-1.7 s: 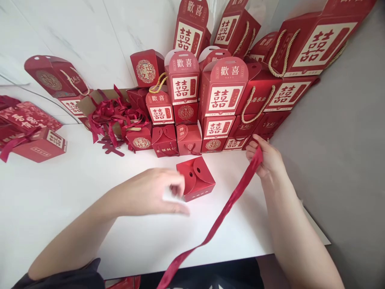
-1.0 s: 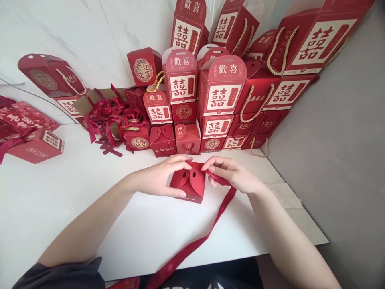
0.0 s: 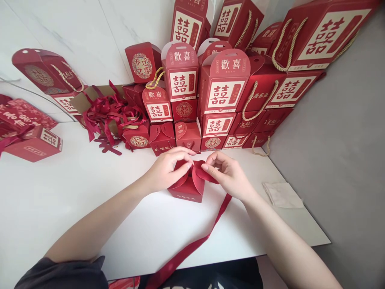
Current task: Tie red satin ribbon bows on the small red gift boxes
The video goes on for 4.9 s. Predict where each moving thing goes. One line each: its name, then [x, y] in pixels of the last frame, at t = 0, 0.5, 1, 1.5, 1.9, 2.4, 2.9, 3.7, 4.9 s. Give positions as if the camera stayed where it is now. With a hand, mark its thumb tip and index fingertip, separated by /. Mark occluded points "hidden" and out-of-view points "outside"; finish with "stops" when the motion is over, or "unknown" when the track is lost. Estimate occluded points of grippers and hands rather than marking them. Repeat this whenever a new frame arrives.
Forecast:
small red gift box with petal flaps: [188, 183] [188, 181] [189, 182] [191, 183] [191, 184] [193, 184] [194, 184] stops
left hand: [190, 162]/[193, 166] [193, 193]/[190, 164] [180, 173]/[175, 180] [175, 168]/[164, 179] [183, 166]/[179, 174] [182, 175]/[180, 171] [180, 172]/[182, 161] [183, 173]/[187, 161] [188, 163]/[184, 171]
right hand: [204, 165]/[208, 168] [204, 174]/[195, 176] [196, 175]/[195, 182] [192, 170]/[191, 179] [193, 170]/[191, 178] [196, 170]/[195, 180] [194, 170]/[195, 178] [188, 171]/[192, 172] [191, 163]/[192, 164]

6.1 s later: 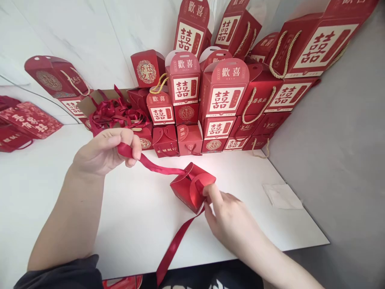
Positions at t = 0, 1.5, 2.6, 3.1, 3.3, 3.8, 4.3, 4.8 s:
small red gift box with petal flaps: [192, 187] [197, 191] [200, 194] stops
red satin ribbon: [191, 178] [205, 185] [201, 186] [199, 186] [197, 183] [199, 189] stops
left hand: [121, 140]/[120, 152] [187, 186]/[176, 189] [142, 188]/[152, 182] [107, 178]/[105, 181] unknown
right hand: [211, 202]/[207, 197] [209, 179]/[215, 194] [246, 179]/[240, 174] [264, 170]/[262, 172] [267, 164]/[267, 166] [258, 128]/[265, 117] [207, 138]/[208, 141] [205, 134]/[205, 141]

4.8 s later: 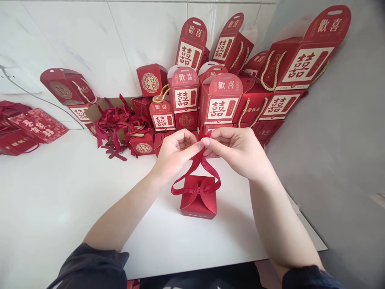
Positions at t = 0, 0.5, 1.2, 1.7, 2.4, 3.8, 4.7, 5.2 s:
small red gift box with petal flaps: [199, 197] [199, 198] [201, 196] [204, 196] [206, 193] [208, 187] [203, 192] [205, 194]
red satin ribbon: [198, 189] [216, 159] [214, 153] [217, 151] [208, 178] [208, 182] stops
left hand: [206, 144]/[197, 147] [196, 201]/[220, 178] [199, 196]/[206, 192] [205, 196]/[208, 192] [208, 192]/[209, 188] [209, 187]/[207, 188] [203, 183]/[204, 184] [202, 186]/[203, 187]
right hand: [203, 140]/[203, 147] [248, 107]/[249, 129] [233, 99]/[241, 126] [232, 97]/[242, 123] [212, 182]/[208, 180] [171, 217]/[171, 217] [211, 195]/[216, 195] [209, 176]/[206, 175]

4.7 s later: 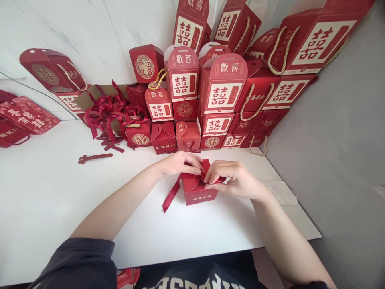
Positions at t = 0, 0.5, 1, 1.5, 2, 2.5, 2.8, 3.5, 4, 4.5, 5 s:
left hand: [201, 175]/[201, 176] [200, 178]/[201, 179] [200, 176]/[197, 179] [200, 178]/[199, 180] [200, 177]/[198, 181] [201, 174]/[197, 180] [200, 174]/[195, 179] [200, 176]/[198, 181] [200, 179]/[200, 181] [199, 176]/[201, 178] [196, 180]/[182, 179]
right hand: [209, 187]/[214, 187] [207, 168]/[204, 167] [206, 174]/[201, 175] [208, 174]/[204, 176] [211, 172]/[207, 172] [211, 176]/[208, 174] [210, 174]/[206, 172] [248, 150]/[242, 141] [214, 157]/[210, 163] [213, 166]/[213, 162] [218, 171]/[219, 168]

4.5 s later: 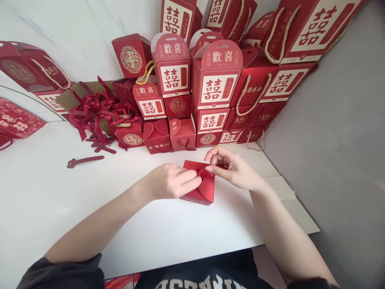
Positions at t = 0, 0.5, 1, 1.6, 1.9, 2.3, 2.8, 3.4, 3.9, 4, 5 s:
red satin ribbon: [202, 173] [197, 176] [196, 175] [195, 173] [193, 171] [194, 173] [194, 172] [194, 172] [192, 174] [192, 176] [196, 169]
left hand: [194, 178]/[196, 180] [191, 183]/[177, 182] [180, 181]/[173, 184] [175, 185]/[174, 187] [188, 169]/[189, 171] [195, 178]/[199, 169] [196, 171]/[196, 174] [194, 169]/[186, 168] [196, 168]/[187, 169] [197, 172]/[187, 170] [190, 167]/[195, 172]
right hand: [208, 167]/[209, 162] [214, 172]/[215, 168] [214, 169]/[223, 180] [213, 173]/[218, 181] [213, 172]/[216, 178] [207, 172]/[199, 173] [200, 163]/[196, 164] [196, 171]/[196, 170] [201, 173]/[196, 178] [202, 173]/[196, 178] [196, 168]/[192, 168]

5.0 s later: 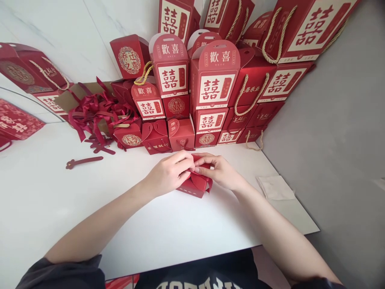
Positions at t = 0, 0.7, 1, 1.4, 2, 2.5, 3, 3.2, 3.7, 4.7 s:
left hand: [189, 168]/[193, 172] [189, 167]/[185, 168] [181, 168]/[174, 171] [187, 173]/[186, 161] [173, 167]/[186, 172] [179, 165]/[182, 168] [178, 165]/[183, 163] [179, 164]/[179, 166] [189, 162]/[177, 170] [191, 165]/[175, 171]
right hand: [194, 169]/[191, 168] [196, 167]/[198, 171] [207, 164]/[211, 168] [208, 157]/[203, 155] [202, 164]/[204, 167] [202, 164]/[203, 168] [202, 163]/[203, 170] [201, 164]/[205, 172] [198, 166]/[203, 172] [204, 158]/[207, 161]

